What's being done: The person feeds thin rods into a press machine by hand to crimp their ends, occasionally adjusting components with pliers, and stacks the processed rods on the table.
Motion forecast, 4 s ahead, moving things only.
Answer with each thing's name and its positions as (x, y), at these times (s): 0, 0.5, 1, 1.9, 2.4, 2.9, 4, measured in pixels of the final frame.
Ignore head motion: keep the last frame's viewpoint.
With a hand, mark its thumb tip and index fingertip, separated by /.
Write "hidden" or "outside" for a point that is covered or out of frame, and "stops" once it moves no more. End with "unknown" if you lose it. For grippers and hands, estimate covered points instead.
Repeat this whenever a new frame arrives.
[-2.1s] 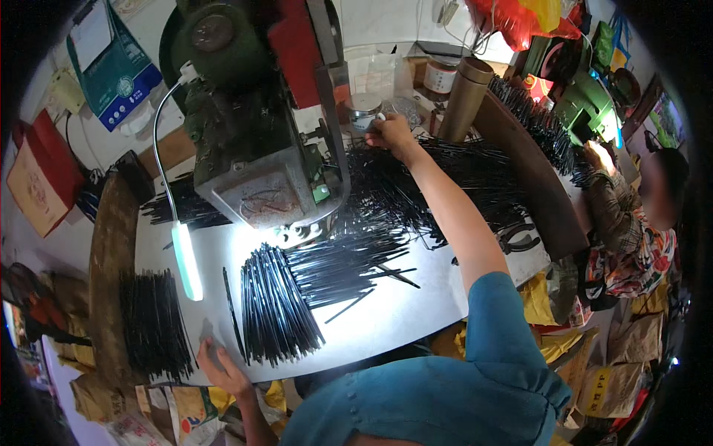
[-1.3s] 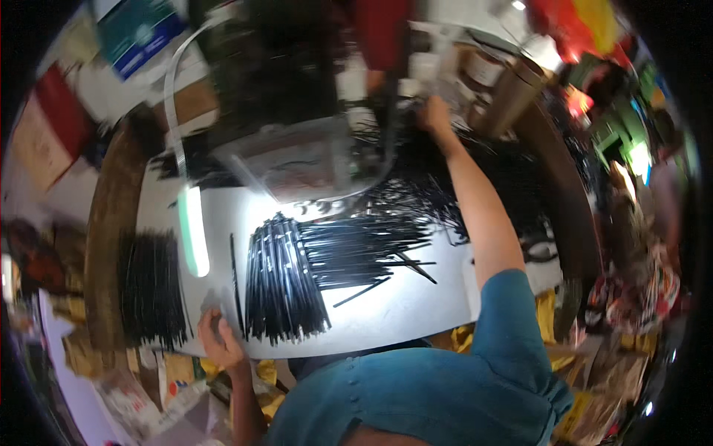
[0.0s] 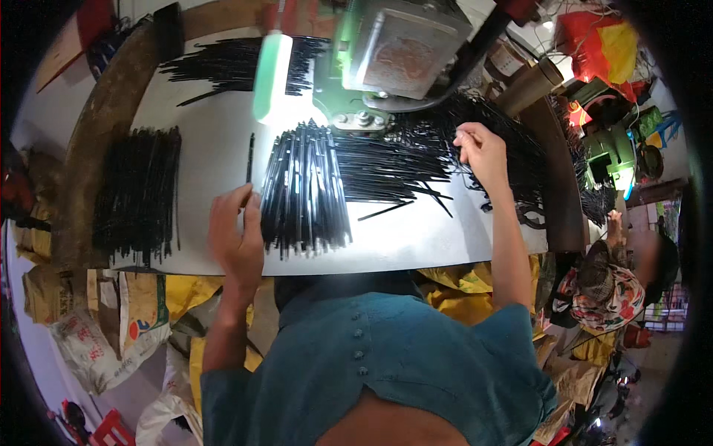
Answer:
short black channel rod: hidden hidden (367, 153) (338, 144) (334, 134) (342, 128) (345, 122)
thin black rib rod: hidden hidden hidden hidden (419, 134) (389, 144) (393, 145)
left hand: (252, 200)/(249, 191) (359, 147)/(353, 143) (356, 167)/(351, 160) (330, 156)/(330, 154) (327, 142)/(329, 135) (335, 140)/(332, 133) (338, 130)/(339, 123)
right hand: (461, 134)/(457, 132) (451, 150)/(450, 146) (438, 142)/(444, 137) (435, 147)/(431, 144) (427, 141)/(432, 140) (377, 132)/(375, 138) (382, 126)/(372, 129)

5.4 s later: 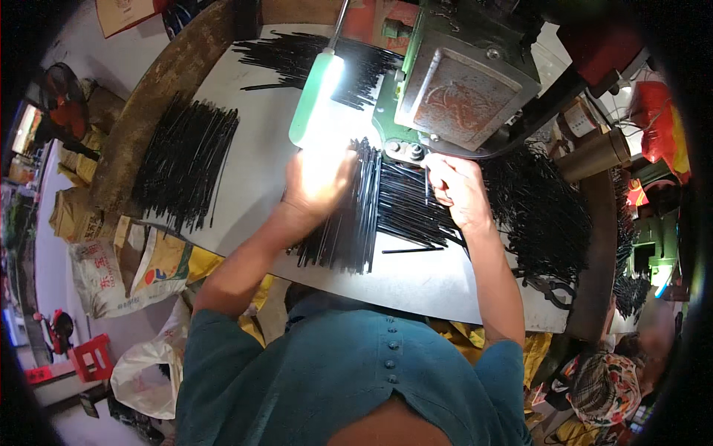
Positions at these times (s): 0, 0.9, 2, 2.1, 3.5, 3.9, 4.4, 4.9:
black folded rib assembly: hidden (397, 147) (368, 170) (366, 174) (363, 185) (339, 206) (341, 220) (350, 224)
thin black rib rod: (451, 206) (446, 158) (442, 168) (441, 170) hidden hidden hidden hidden
left hand: (354, 155)/(345, 151) (381, 164)/(392, 148) (366, 170)/(368, 164) (366, 177)/(364, 177) (361, 183)/(357, 192) (341, 203)/(333, 212) (345, 214)/(335, 225) (344, 213)/(331, 225)
right hand: (434, 159)/(427, 168) (447, 157)/(445, 157) (453, 165)/(451, 167) (449, 170)/(447, 173) (445, 205)/(443, 195) (403, 299)/(398, 266) (412, 319)/(422, 275) (488, 334)/(500, 318)

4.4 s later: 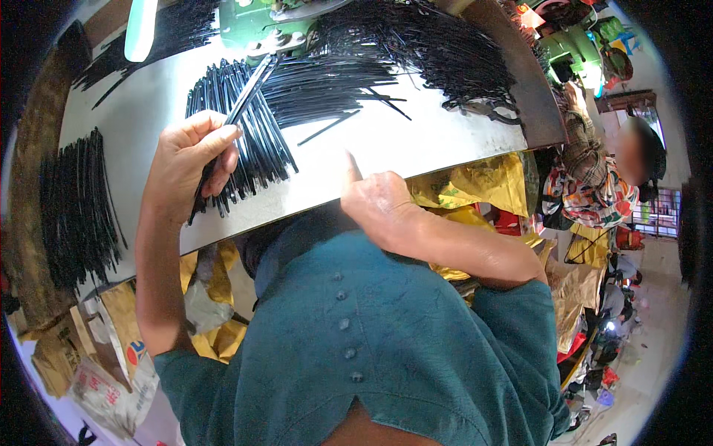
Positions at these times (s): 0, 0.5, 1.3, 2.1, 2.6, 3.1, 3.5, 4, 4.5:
black folded rib assembly: (228, 123) (231, 121) (289, 103) (271, 42) (252, 40) (269, 50) (264, 48) (288, 57) (273, 88)
left hand: (236, 128)/(231, 146) (233, 126)/(227, 147) (290, 109)/(282, 117) (290, 85)/(289, 87) (253, 33)/(257, 38) (267, 37)/(277, 45) (266, 37)/(277, 45) (281, 48)/(281, 53) (288, 63)/(288, 65)
right hand: (375, 205)/(356, 156) (458, 184)/(460, 164) (394, 137)/(395, 125) (329, 24)/(317, 27) (326, 17)/(311, 26) (338, 25)/(321, 28) (349, 22)/(335, 27) (451, 60)/(451, 54) (366, 48)/(360, 40)

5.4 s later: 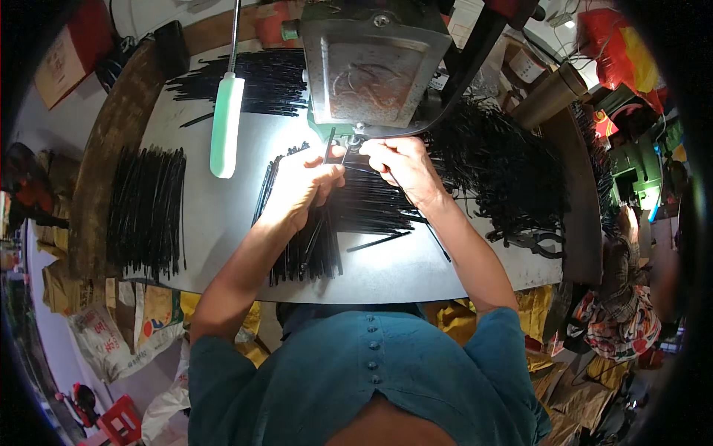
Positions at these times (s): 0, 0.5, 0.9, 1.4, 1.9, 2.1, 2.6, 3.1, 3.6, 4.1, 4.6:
black folded rib assembly: (323, 195) (323, 193) (323, 194) (315, 196) (327, 194) (330, 194) (330, 193) (318, 194) (193, 205) stops
long thin black wire rod: (409, 201) (403, 198) (402, 205) (405, 206) (370, 215) (363, 213) (360, 213) (334, 209) (185, 215) stops
left hand: (342, 168)/(340, 157) (343, 164)/(341, 152) (343, 164)/(341, 152) (338, 166)/(335, 163) (340, 171)/(341, 174) (347, 168)/(345, 172) (347, 165)/(343, 171) (335, 162)/(326, 165) (313, 197)/(313, 193) (351, 209)/(358, 202) (328, 173)/(346, 158)
right hand: (372, 146)/(363, 152) (367, 144)/(362, 154) (365, 146)/(360, 156) (367, 149)/(361, 155) (360, 152)/(356, 158) (359, 149)/(356, 157) (359, 148)/(356, 157) (416, 145)/(412, 147) (447, 159)/(456, 169) (461, 179)/(461, 180) (448, 167)/(447, 169)

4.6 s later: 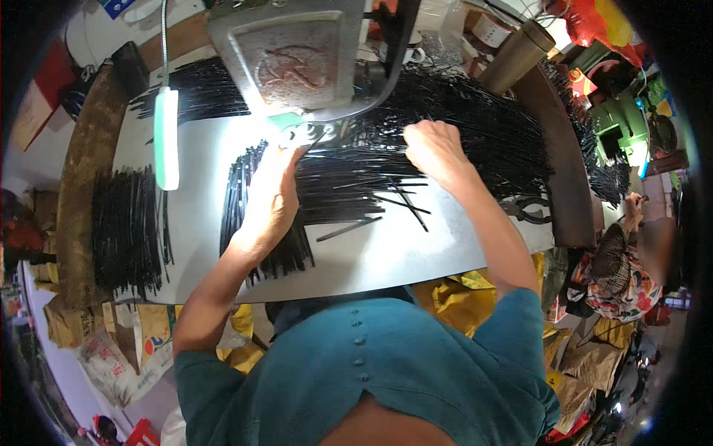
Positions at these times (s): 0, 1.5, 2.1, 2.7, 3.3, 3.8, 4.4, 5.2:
short black channel rod: (308, 148) (296, 138) (300, 139) (355, 152) hidden hidden hidden hidden
thin black rib rod: hidden (353, 152) (351, 151) (393, 183) (357, 124) (351, 119) (348, 118) (349, 131)
black folded rib assembly: hidden hidden hidden (228, 190) (293, 139) (293, 138) (293, 138) (275, 157)
left hand: (289, 168)/(305, 149) (278, 164)/(281, 142) (287, 172)/(292, 143) (226, 191)/(219, 196) (289, 159)/(287, 143) (291, 153)/(288, 136) (292, 152)/(291, 137) (267, 164)/(264, 159)
right hand: (417, 143)/(417, 146) (326, 132)/(331, 138) (328, 136)/(330, 141) (355, 129)/(350, 135) (354, 126)/(351, 125) (339, 123)/(338, 117) (337, 124)/(338, 116) (360, 124)/(359, 126)

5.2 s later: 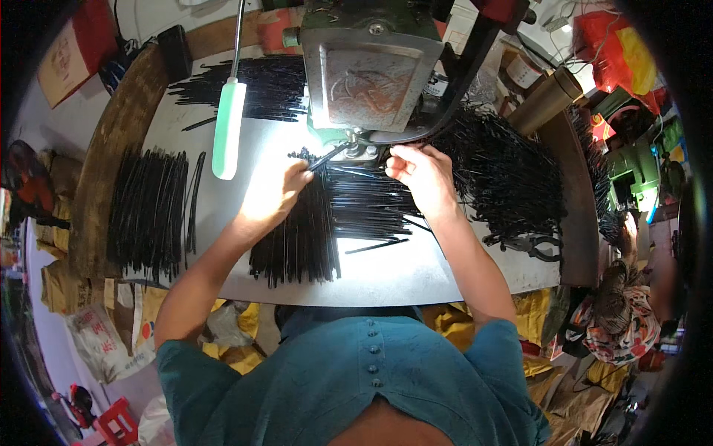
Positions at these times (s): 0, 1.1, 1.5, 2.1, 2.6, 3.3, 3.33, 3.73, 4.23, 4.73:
thin black rib rod: (388, 154) (392, 143) (384, 143) (382, 143) (385, 143) (392, 155) (391, 159) (328, 211) (320, 229) hidden
black folded rib assembly: (314, 166) (329, 140) (326, 141) (325, 142) (325, 143) (325, 141) (325, 143) (329, 174) (328, 172) (336, 163)
left hand: (305, 172)/(303, 167) (328, 138)/(334, 141) (324, 139)/(329, 141) (324, 141)/(330, 144) (326, 143)/(334, 146) (313, 146)/(324, 146) (314, 148)/(324, 146) (333, 163)/(337, 163) (341, 171)/(338, 169) (345, 171)/(342, 165)
right hand: (399, 149)/(397, 150) (393, 138)/(384, 139) (396, 141)/(384, 138) (393, 141)/(382, 137) (394, 143)/(383, 138) (448, 165)/(447, 160) (457, 169)/(457, 162) (418, 164)/(419, 156) (365, 150)/(364, 158) (363, 150)/(364, 156)

